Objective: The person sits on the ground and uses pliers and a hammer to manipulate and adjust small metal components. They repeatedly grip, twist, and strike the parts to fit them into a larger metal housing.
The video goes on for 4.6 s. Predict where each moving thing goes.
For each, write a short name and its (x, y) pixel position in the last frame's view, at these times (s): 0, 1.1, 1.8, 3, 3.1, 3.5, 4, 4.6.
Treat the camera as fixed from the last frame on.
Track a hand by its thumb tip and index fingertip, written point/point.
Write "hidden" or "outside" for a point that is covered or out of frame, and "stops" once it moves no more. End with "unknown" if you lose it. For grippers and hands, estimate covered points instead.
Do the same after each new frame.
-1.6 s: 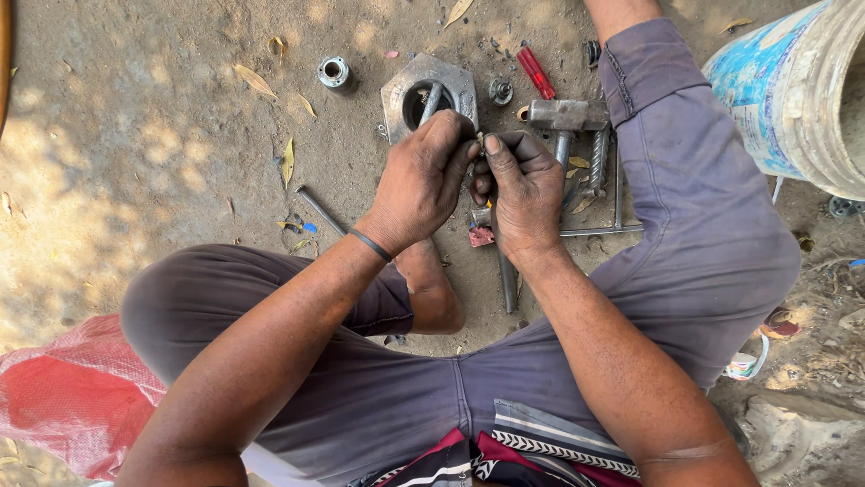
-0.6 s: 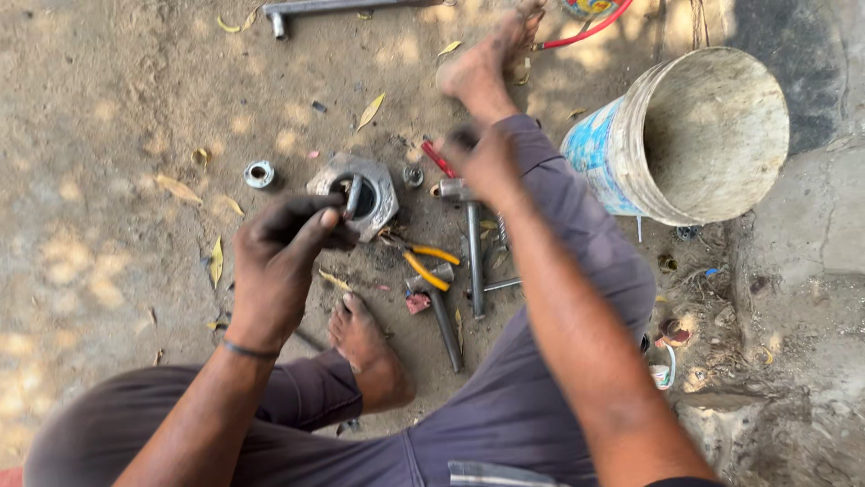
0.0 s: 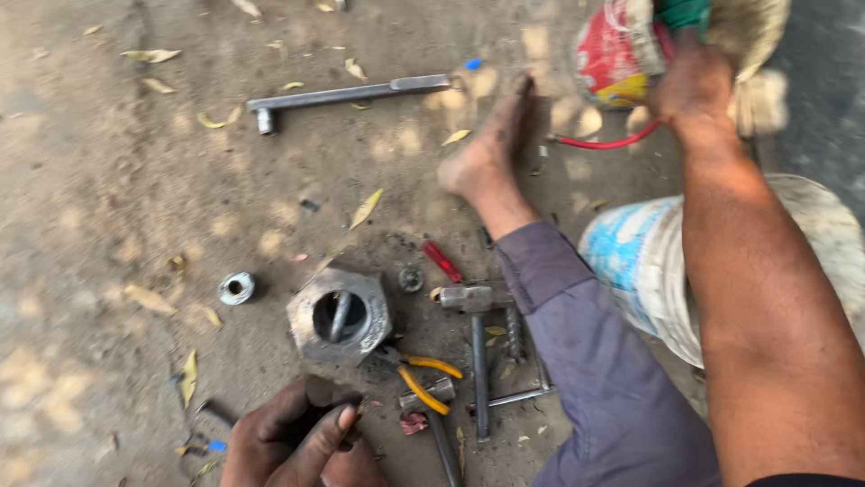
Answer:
red-handled pliers: hidden (767, 91) (502, 455) (394, 443) (396, 441) (432, 450) outside (512, 436)
yellow-handled pliers: (414, 371) (414, 371) (414, 371) (414, 371) (414, 371) (414, 371) (414, 378) (357, 418)
small metal bolt: (359, 407) hidden outside (327, 443) (337, 415) (396, 375) (439, 365) (495, 353)
red and yellow bucket with green cloth: (669, 47) outside stops
left hand: (348, 420)/(350, 404) outside/(355, 470) outside (320, 463)/(302, 454) (320, 465)/(302, 453) (335, 457)/(318, 427) (441, 436)/(405, 433) outside
right hand: (644, 74)/(673, 24) (833, 27)/(857, 24) outside outside/(394, 446) outside/(397, 445) outside outside outside/(463, 485)

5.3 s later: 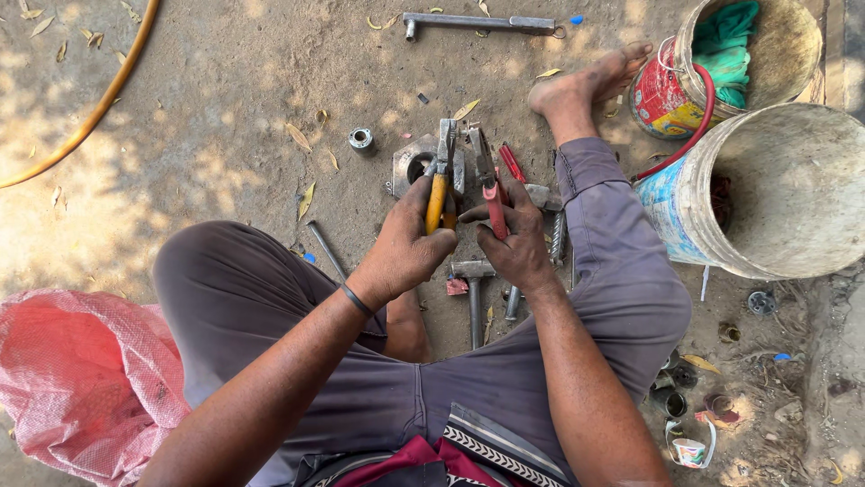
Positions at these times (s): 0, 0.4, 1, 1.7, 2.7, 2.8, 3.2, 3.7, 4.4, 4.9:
red-handled pliers: (489, 187) (493, 189) (487, 207) (489, 191) (477, 202) (473, 202) (478, 200) (534, 167) (492, 186) (486, 189)
yellow-handled pliers: (442, 183) (447, 184) (390, 207) (435, 187) (427, 191) (437, 189) (416, 203) (444, 364) (440, 205) (439, 203)
small metal bolt: (465, 130) (468, 130) (451, 172) (464, 139) (463, 145) (458, 145) (461, 153) (531, 117) (480, 136) (468, 144)
left hand: (449, 234)/(443, 196) (453, 223)/(441, 209) (372, 230)/(395, 230) (440, 228)/(439, 213) (424, 236)/(424, 215) (450, 224)/(439, 197) (412, 252)/(408, 235) (370, 392)/(394, 389) (430, 268)/(453, 237) (432, 265)/(456, 233)
right hand: (476, 234)/(468, 215) (483, 231)/(470, 215) (490, 222)/(480, 210) (487, 224)/(472, 211) (467, 228)/(452, 216) (460, 231)/(451, 217) (466, 226)/(457, 218) (511, 196)/(505, 187) (470, 226)/(463, 214) (469, 227)/(462, 216)

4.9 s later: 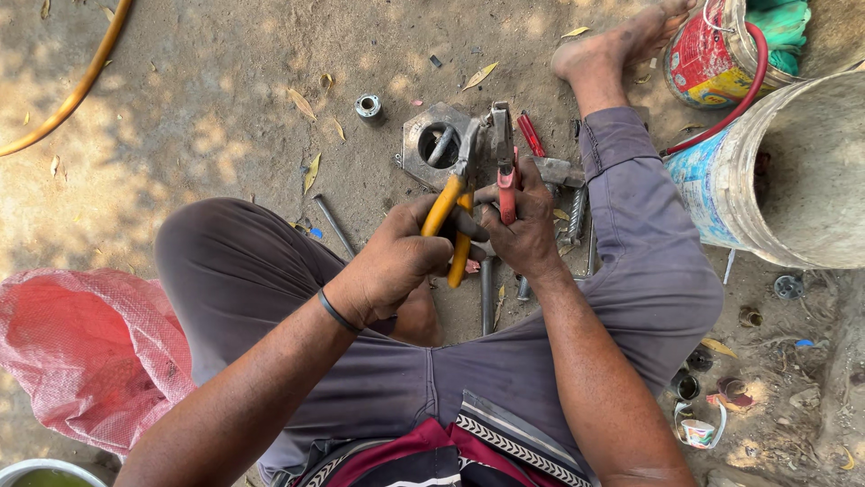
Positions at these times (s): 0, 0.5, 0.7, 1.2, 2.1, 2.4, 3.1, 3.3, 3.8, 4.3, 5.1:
red-handled pliers: (506, 169) (498, 175) (507, 171) (505, 170) (513, 175) (502, 176) (478, 186) (481, 178) (475, 180) (471, 180) (478, 178)
yellow-handled pliers: (456, 187) (438, 160) (444, 173) (466, 185) (461, 160) (440, 151) (418, 150) (425, 157) (414, 146) (409, 149) (417, 145)
small metal bolt: (488, 119) (474, 122) (494, 120) (488, 118) (505, 115) (488, 113) (468, 115) (468, 107) (457, 108) (455, 111) (464, 105)
left hand: (449, 255)/(474, 220) (436, 241)/(458, 209) (444, 244)/(466, 213) (457, 251)/(483, 218) (446, 226)/(444, 189) (413, 208)/(417, 167) (402, 219)/(427, 173) (406, 222)/(427, 179) (395, 203)/(410, 160) (391, 202)/(392, 168) (395, 200)/(413, 151)
right hand: (486, 210)/(479, 198) (475, 215)/(473, 203) (484, 209)/(477, 201) (460, 214)/(480, 201) (484, 206)/(474, 186) (483, 214)/(468, 190) (455, 248)/(443, 238) (463, 238)/(455, 222) (464, 242)/(450, 235) (466, 241)/(449, 231) (463, 244)/(445, 242)

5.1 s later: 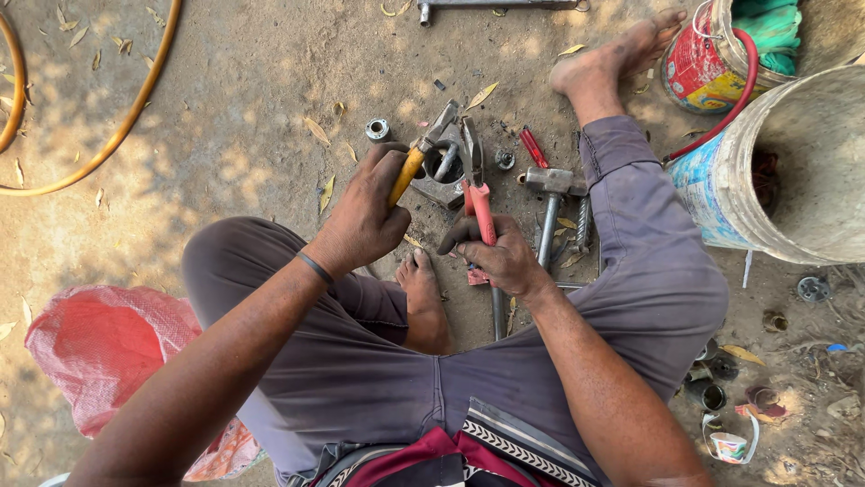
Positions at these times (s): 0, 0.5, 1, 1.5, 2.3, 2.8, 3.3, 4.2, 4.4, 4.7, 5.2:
red-handled pliers: (477, 187) (479, 185) (472, 189) (490, 187) (489, 188) (464, 211) (486, 190) (471, 199) (472, 191) (479, 185) (479, 188)
yellow-handled pliers: (415, 157) (418, 149) (415, 159) (424, 176) (424, 191) (417, 167) (424, 178) (423, 167) (427, 174) (429, 165) (413, 179)
small metal bolt: (458, 119) (465, 116) (457, 124) (460, 137) (455, 136) (457, 133) (461, 125) (460, 127) (453, 126) (459, 115) (447, 121)
left hand: (397, 210)/(412, 163) (404, 205)/(414, 154) (402, 209)/(407, 172) (392, 255)/(411, 226) (415, 242)/(431, 206) (387, 215)/(396, 179) (399, 245)/(408, 209) (402, 215)/(407, 176) (412, 224)/(417, 197) (412, 223)/(415, 193) (407, 225)/(418, 202)
right hand: (465, 251)/(449, 249) (471, 254)/(454, 252) (465, 255)/(448, 250) (487, 216)/(477, 211) (485, 221)/(473, 219) (461, 289)/(443, 290) (477, 236)/(463, 228) (464, 274)/(448, 271) (467, 252)/(458, 233) (475, 243)/(465, 228) (484, 231)/(475, 217)

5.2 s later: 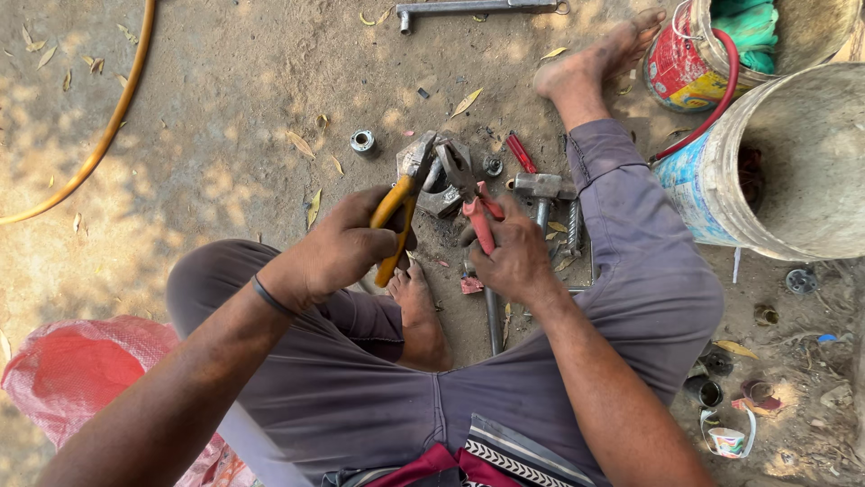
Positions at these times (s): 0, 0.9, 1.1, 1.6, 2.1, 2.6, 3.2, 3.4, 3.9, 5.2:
red-handled pliers: (473, 203) (513, 183) (499, 192) (493, 206) (490, 216) (495, 206) (485, 209) (490, 204) (480, 208) (482, 209)
yellow-handled pliers: (404, 193) (467, 275) (469, 309) stops
small metal bolt: (438, 138) (498, 113) (473, 128) (462, 141) (441, 157) (437, 148) (433, 136) (431, 136) (432, 133) (411, 145)
left hand: (403, 247)/(412, 223) (457, 218)/(442, 221) (454, 145)/(450, 154) (442, 125)/(445, 155) (419, 133)/(425, 163) (418, 136)/(424, 156) (423, 136)/(429, 128) (419, 136)/(427, 127) (414, 122)/(415, 126) (406, 143)/(416, 149)
right hand: (480, 246)/(470, 233) (497, 249)/(482, 243) (487, 251)/(475, 237) (482, 239)/(472, 230) (475, 233)/(468, 223) (477, 221)/(462, 197) (468, 230)/(458, 209) (476, 219)/(468, 198) (459, 242)/(452, 229) (475, 240)/(477, 218)

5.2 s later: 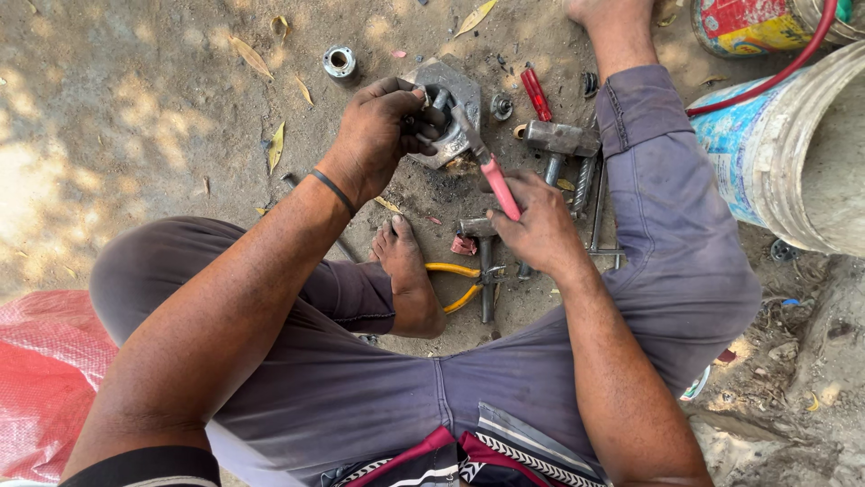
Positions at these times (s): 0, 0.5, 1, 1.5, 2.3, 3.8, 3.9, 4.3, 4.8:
red-handled pliers: (488, 165) (488, 186) (489, 205) stops
small metal bolt: (423, 93) (513, 180) (504, 172) (491, 171) (422, 157) hidden hidden (520, 165) (513, 172)
left hand: (418, 90)/(428, 98) (503, 181)/(502, 184) (488, 184)/(480, 160) (485, 184)/(476, 164) (437, 161)/(434, 147) unknown
right hand: (491, 215)/(493, 187) (518, 161)/(488, 167) (577, 150)/(501, 142) (521, 197)/(487, 151) (466, 149)/(469, 143) outside/(837, 110) (753, 152)/(707, 136) (531, 170)/(514, 175) (517, 174)/(513, 168)

